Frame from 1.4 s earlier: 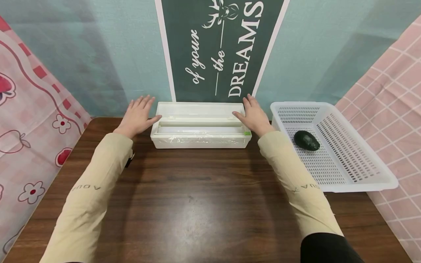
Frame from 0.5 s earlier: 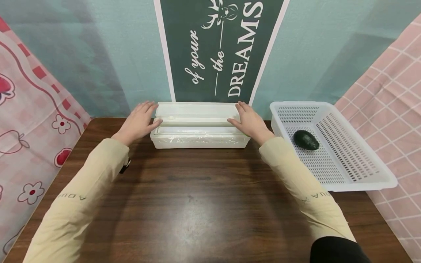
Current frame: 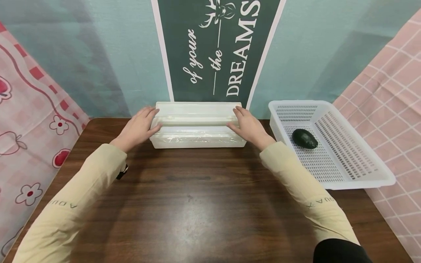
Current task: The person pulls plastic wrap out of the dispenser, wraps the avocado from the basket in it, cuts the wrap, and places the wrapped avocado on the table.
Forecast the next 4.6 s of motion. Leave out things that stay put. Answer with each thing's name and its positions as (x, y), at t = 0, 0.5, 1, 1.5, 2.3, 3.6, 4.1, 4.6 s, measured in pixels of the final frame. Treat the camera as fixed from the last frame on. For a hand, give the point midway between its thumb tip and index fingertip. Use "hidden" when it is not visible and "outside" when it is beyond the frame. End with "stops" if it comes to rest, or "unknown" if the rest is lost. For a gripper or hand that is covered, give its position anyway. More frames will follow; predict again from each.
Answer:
left hand: (162, 117) (164, 125) (165, 131) (164, 134) (163, 139) stops
right hand: (235, 116) (233, 121) (232, 127) (232, 132) (236, 139) (238, 138) stops

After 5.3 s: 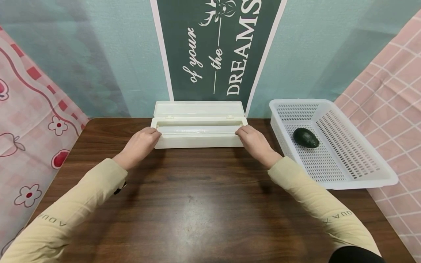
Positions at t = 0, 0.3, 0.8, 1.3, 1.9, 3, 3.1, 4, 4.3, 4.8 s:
left hand: (160, 137) (161, 136) (160, 133) (159, 130) (157, 127) (157, 123) (157, 123) (156, 122) stops
right hand: (242, 134) (243, 133) (244, 131) (245, 128) (245, 124) (245, 121) (245, 121) (247, 119) stops

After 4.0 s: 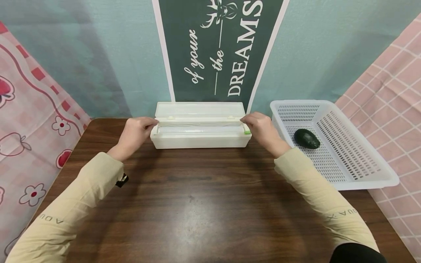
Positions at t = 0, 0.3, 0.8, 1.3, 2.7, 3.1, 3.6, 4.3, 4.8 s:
left hand: (158, 123) (158, 122) (157, 121) (156, 120) (155, 118) (154, 119) (153, 118) (151, 114) (150, 112)
right hand: (248, 120) (249, 119) (249, 118) (249, 117) (251, 116) (253, 117) (254, 116) (254, 113) (254, 111)

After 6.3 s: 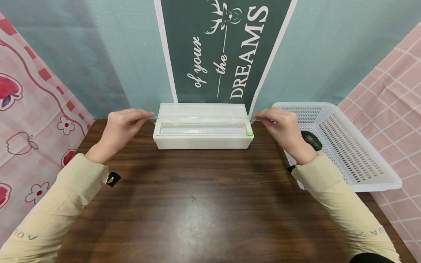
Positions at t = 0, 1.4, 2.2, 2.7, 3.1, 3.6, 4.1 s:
clear plastic wrap: (203, 125) (205, 128) (206, 131) stops
left hand: (152, 116) (149, 122) (149, 124) (148, 125) (147, 127) (146, 128) (143, 126)
right hand: (262, 117) (267, 121) (271, 123) (273, 124) (274, 125) (276, 127) (278, 125)

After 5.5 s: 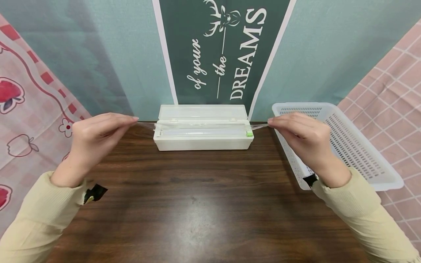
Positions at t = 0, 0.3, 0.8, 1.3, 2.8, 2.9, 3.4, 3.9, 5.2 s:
clear plastic wrap: (204, 128) (205, 131) (203, 135) (203, 140) (204, 163) (204, 167) (204, 178) (204, 177) (203, 182)
left hand: (136, 123) (134, 126) (128, 130) (126, 135) (126, 163) (129, 167) (146, 182) (159, 193) (162, 211)
right hand: (279, 125) (281, 128) (283, 134) (287, 139) (287, 172) (284, 173) (268, 182) (257, 194) (249, 212)

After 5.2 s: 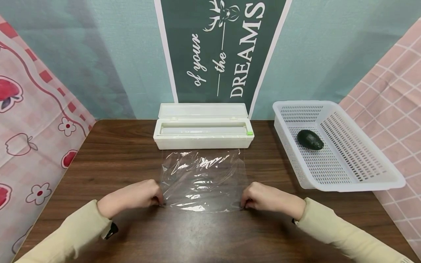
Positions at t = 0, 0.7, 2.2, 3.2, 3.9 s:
left hand: (161, 207) (158, 213) (155, 217) (163, 202) (162, 203)
right hand: (249, 209) (252, 217) (248, 219) (247, 208) (255, 168)

